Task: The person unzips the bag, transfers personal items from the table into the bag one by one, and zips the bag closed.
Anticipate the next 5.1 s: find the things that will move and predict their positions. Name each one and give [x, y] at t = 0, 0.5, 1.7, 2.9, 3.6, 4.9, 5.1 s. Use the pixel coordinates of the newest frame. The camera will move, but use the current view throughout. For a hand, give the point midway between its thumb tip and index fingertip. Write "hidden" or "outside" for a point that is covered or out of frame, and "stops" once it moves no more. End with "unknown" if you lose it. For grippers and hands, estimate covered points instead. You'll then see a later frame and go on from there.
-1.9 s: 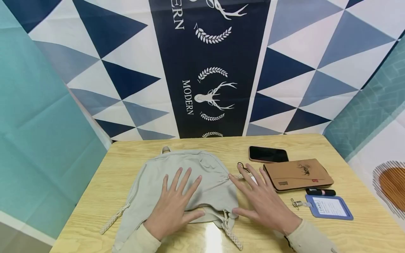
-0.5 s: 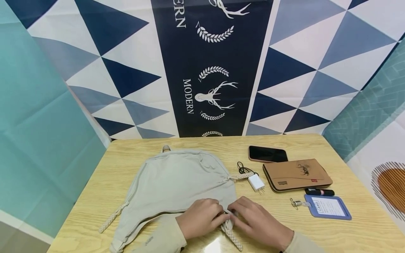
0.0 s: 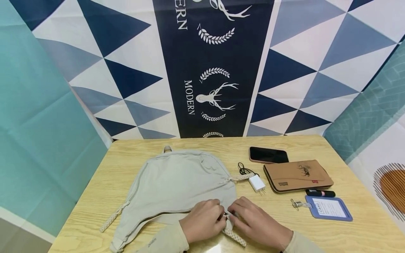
left hand: [227, 220] [226, 217] [221, 214] [207, 212] [197, 209] [159, 211] [153, 212]
right hand: [234, 215] [232, 216] [236, 218] [238, 219] [240, 221] stops

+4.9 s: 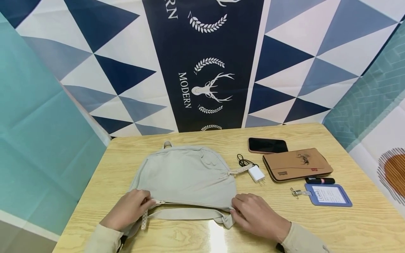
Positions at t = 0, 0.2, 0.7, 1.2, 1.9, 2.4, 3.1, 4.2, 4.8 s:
light grey fabric bag: [181, 180] [181, 180] [181, 181] [181, 181] [184, 179] [184, 176] [184, 173] [185, 173] [189, 171]
left hand: [158, 206] [152, 207] [137, 207] [137, 212] [176, 207] [174, 202] [176, 193] [170, 185] [166, 172]
right hand: [240, 212] [241, 213] [242, 215] [243, 211] [242, 209] [244, 206] [233, 200] [194, 213] [196, 217]

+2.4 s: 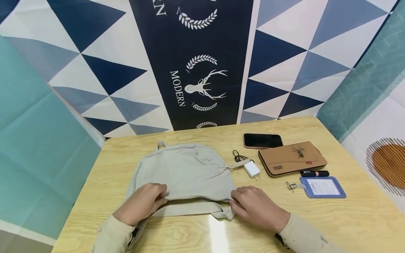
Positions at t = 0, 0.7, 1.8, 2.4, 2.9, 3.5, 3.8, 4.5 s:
light grey fabric bag: [180, 176] [179, 173] [180, 173] [185, 171] [189, 170] [187, 169] [187, 170] [188, 166]
left hand: [170, 202] [172, 194] [165, 185] [161, 173] [160, 156] [173, 171] [171, 172] [167, 165]
right hand: [240, 202] [229, 197] [191, 212] [193, 215] [196, 216] [184, 211] [174, 211] [186, 227]

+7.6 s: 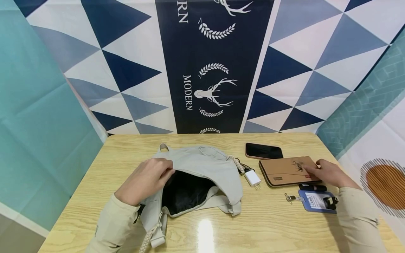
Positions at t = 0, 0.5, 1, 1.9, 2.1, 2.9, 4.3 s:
brown leather zip wallet: [290, 171] [291, 169] [290, 166] [295, 180] [297, 184] [290, 194] [216, 210]
right hand: [318, 165] [319, 165] [321, 151] [326, 161] [331, 166] [331, 181] [254, 202]

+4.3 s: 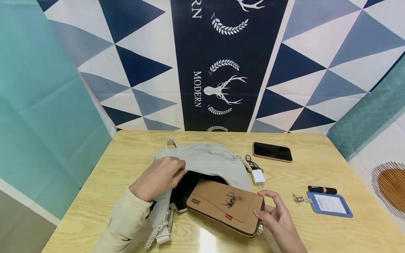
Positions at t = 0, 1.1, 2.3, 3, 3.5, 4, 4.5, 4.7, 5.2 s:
brown leather zip wallet: [226, 207] [206, 205] [194, 191] [196, 187] [197, 188] [197, 188] [198, 182] stops
right hand: [263, 201] [237, 212] [222, 205] [224, 199] [214, 220] [212, 224] [215, 207] [215, 202] [217, 199]

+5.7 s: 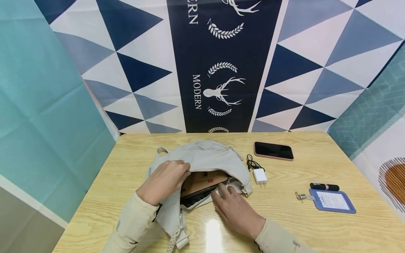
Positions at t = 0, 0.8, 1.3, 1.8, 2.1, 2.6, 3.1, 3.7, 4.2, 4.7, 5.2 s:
blue ID badge holder with clip: [332, 201] [332, 201] [332, 201] [332, 201] [332, 201] [332, 201] [332, 201] [332, 201] [324, 199] [322, 201] [313, 206]
right hand: [219, 199] [219, 202] [219, 210] [221, 207] [221, 209] [230, 207] [258, 199] [294, 190] [318, 195] [312, 200] [299, 206]

